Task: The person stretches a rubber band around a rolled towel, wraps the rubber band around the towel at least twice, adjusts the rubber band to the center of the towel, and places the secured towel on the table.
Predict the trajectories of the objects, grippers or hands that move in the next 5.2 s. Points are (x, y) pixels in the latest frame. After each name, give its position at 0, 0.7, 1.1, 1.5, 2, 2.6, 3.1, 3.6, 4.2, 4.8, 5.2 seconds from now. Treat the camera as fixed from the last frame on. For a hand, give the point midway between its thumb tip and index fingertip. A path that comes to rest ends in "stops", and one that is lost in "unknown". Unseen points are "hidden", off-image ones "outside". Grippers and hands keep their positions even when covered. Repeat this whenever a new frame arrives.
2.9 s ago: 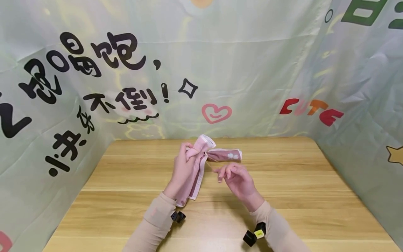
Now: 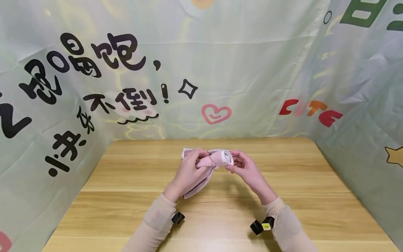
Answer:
light pink rolled towel: (205, 170) (203, 174) (217, 172) (219, 180) (221, 181) (218, 177) (214, 177) (214, 177) (214, 180) (213, 180) (208, 177)
thin dark rubber band: (211, 160) (197, 153) (202, 155) (205, 162) (204, 162) (207, 164) (205, 166) (207, 166) (206, 168) (206, 170) (204, 171)
left hand: (212, 161) (194, 147) (201, 151) (204, 159) (201, 158) (203, 161) (203, 162) (206, 161) (205, 159) (205, 159) (199, 155)
right hand: (231, 162) (239, 156) (240, 156) (237, 159) (235, 160) (221, 168) (211, 166) (211, 166) (212, 168) (213, 171) (213, 176)

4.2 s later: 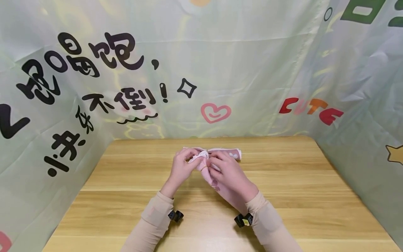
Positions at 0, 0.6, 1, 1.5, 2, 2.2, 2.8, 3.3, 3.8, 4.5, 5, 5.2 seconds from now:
light pink rolled towel: (213, 179) (212, 180) (207, 176) (210, 174) (209, 172) (208, 169) (213, 181) (217, 185) (209, 171) stops
left hand: (204, 158) (204, 159) (198, 155) (202, 156) (201, 163) (196, 162) (200, 168) (200, 167) (193, 162) (203, 162) (203, 161) (201, 166)
right hand: (211, 167) (212, 171) (213, 176) (216, 171) (214, 173) stops

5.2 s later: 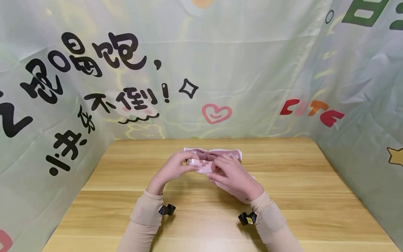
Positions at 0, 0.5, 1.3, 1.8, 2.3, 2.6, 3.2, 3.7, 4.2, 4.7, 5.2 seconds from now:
light pink rolled towel: (208, 169) (211, 167) (211, 168) (212, 170) (213, 171) (215, 174) (216, 178) (217, 176) (213, 172) (208, 167) (205, 167)
left hand: (202, 166) (202, 167) (206, 166) (206, 167) (206, 167) (208, 169) (205, 165) (202, 161) (202, 156) (199, 154) (198, 156)
right hand: (214, 175) (215, 170) (218, 168) (216, 167) (217, 169) (217, 171) (218, 173) (221, 170) (217, 169) (212, 171) (211, 175)

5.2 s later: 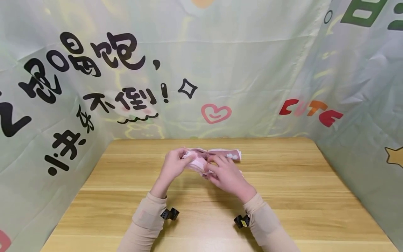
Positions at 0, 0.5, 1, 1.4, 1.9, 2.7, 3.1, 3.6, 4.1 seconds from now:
thin dark rubber band: (205, 169) (204, 168) (203, 170) hidden hidden hidden (209, 167) (216, 167) (209, 170)
left hand: (196, 156) (192, 154) (193, 156) (194, 157) (192, 155) (189, 153) (196, 155) (205, 164) (200, 160)
right hand: (210, 175) (208, 173) (206, 174) (207, 174) (204, 173) (206, 174) (213, 172) (219, 170) (215, 171)

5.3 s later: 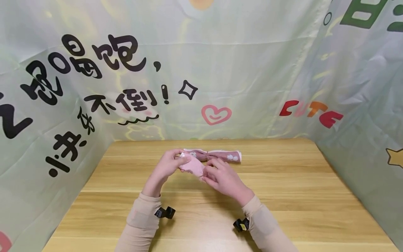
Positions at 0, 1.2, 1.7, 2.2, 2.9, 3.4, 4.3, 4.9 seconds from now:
thin dark rubber band: (203, 173) (202, 176) (205, 172) (212, 172) (205, 173) stops
right hand: (207, 178) (205, 180) (205, 173) (210, 169) (209, 177) (207, 182) stops

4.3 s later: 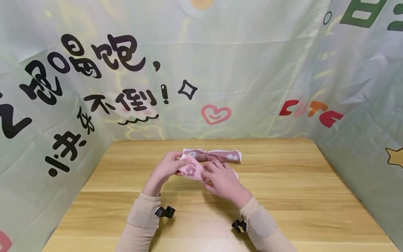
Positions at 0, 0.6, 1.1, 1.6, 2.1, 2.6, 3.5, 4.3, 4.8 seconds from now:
light pink rolled towel: (200, 172) (201, 171) (203, 171) (206, 173) (209, 171) (210, 174) (208, 187) (206, 180) (209, 171)
left hand: (192, 161) (191, 160) (190, 159) (189, 163) (192, 166) (189, 167) (201, 161) (192, 154) (192, 151)
right hand: (206, 183) (209, 181) (211, 174) (227, 162) (217, 168) (213, 170) (212, 180) (212, 174) (209, 171)

